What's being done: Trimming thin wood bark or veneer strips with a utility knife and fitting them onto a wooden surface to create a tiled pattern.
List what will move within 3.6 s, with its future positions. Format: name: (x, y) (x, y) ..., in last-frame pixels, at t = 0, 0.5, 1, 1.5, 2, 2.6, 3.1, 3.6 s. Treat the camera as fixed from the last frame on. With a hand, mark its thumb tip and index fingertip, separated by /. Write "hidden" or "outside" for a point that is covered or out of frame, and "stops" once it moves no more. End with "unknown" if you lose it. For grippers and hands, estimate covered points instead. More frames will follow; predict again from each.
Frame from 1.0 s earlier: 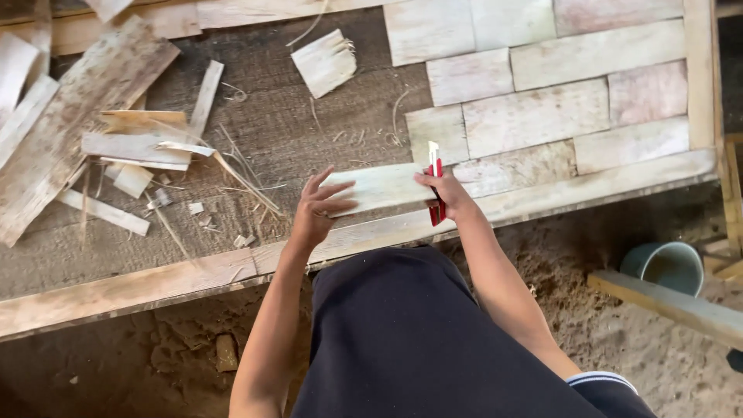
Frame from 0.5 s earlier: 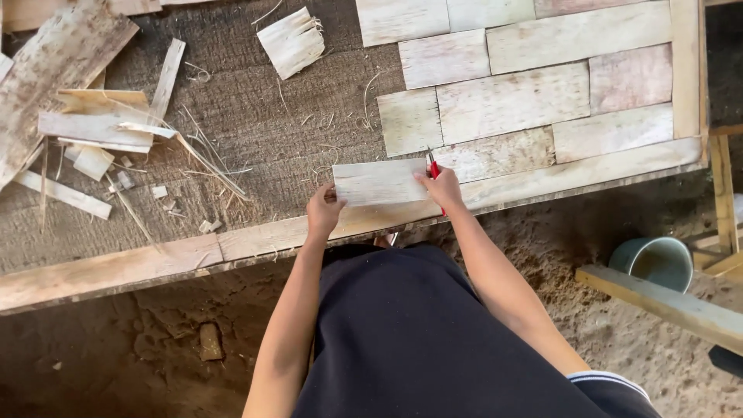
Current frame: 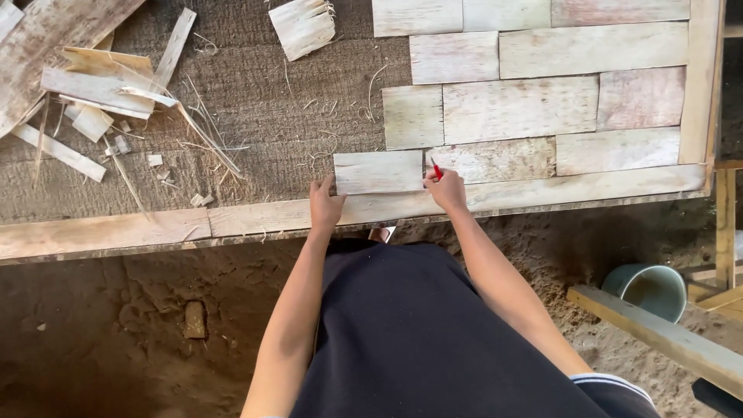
red utility knife: (438, 174) (438, 176) (416, 180) (413, 180) (414, 180) (433, 173) (421, 178) (407, 178)
left hand: (346, 198)/(331, 176) (350, 199)/(339, 177) (367, 189)/(362, 164) (368, 191)/(361, 164) (368, 192)/(360, 164) (368, 193)/(359, 166) (367, 193)/(361, 165) (352, 198)/(372, 173)
right hand: (424, 183)/(425, 181) (423, 188)/(423, 185) (405, 187)/(405, 168) (405, 190)/(403, 168) (408, 190)/(405, 163) (422, 187)/(420, 157) (408, 186)/(409, 161) (407, 182)/(404, 163)

